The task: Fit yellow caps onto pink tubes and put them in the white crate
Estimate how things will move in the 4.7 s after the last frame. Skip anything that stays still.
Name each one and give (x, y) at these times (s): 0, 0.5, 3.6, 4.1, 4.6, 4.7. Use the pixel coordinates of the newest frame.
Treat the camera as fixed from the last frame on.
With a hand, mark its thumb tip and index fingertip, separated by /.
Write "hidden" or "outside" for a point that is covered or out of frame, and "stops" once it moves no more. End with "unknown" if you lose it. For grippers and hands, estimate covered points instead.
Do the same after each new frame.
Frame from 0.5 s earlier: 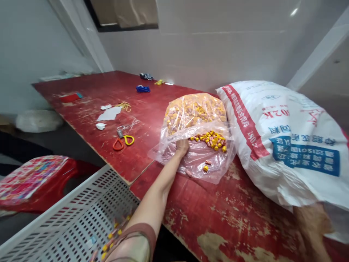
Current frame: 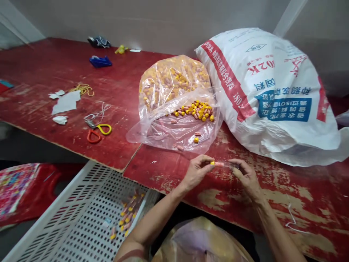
yellow cap with pink stem: (215, 164) (211, 170) hidden hidden hidden hidden
clear tube: (231, 166) (219, 176) hidden hidden hidden hidden
left hand: (215, 165)/(214, 162) (208, 169)/(212, 167) (186, 126)/(183, 120) (168, 126)/(174, 122) (187, 145)/(190, 146) (186, 144)/(189, 145)
right hand: (232, 168)/(229, 162) (215, 178)/(211, 171) unknown

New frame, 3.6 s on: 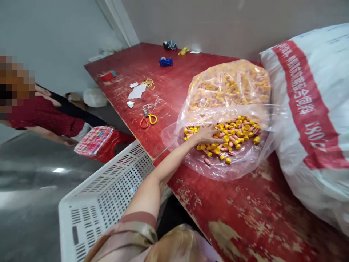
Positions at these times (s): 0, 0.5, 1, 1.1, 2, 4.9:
left hand: (222, 141)/(221, 132) (204, 136)/(210, 133) (217, 162)/(220, 163) (216, 161)/(219, 162) (233, 222)/(238, 203) (204, 155)/(204, 150)

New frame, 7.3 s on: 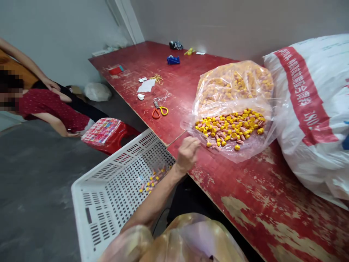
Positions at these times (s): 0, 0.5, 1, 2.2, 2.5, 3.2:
yellow cap with pink stem: hidden hidden (222, 153) (225, 153) (229, 162) (231, 170)
clear tube: hidden hidden hidden (248, 166) (249, 167) (238, 175)
left hand: (198, 146)/(202, 143) (208, 144)/(208, 142) (225, 157)/(227, 153) (225, 155)/(222, 151) (230, 163)/(224, 159) (228, 172)/(231, 168)

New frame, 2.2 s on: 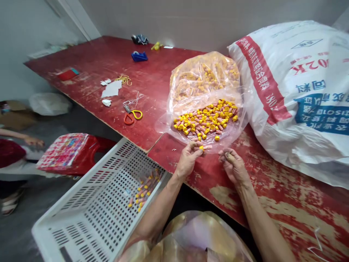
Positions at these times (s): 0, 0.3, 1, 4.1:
yellow cap with pink stem: (204, 148) (210, 156) (213, 163) hidden
clear tube: (227, 156) (228, 157) (220, 166) hidden
left hand: (204, 150)/(202, 146) (210, 157)/(206, 154) (211, 165)/(214, 161) (211, 159)/(212, 157)
right hand: (226, 154)/(224, 151) (226, 159)/(231, 153) (215, 166)/(214, 162) (226, 169)/(227, 164)

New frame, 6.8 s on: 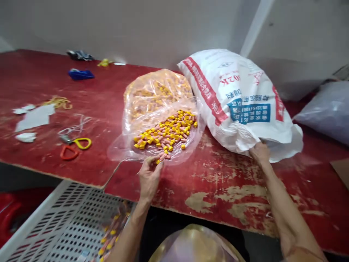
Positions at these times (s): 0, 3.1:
left hand: (163, 160)/(160, 157) (158, 150)/(158, 152)

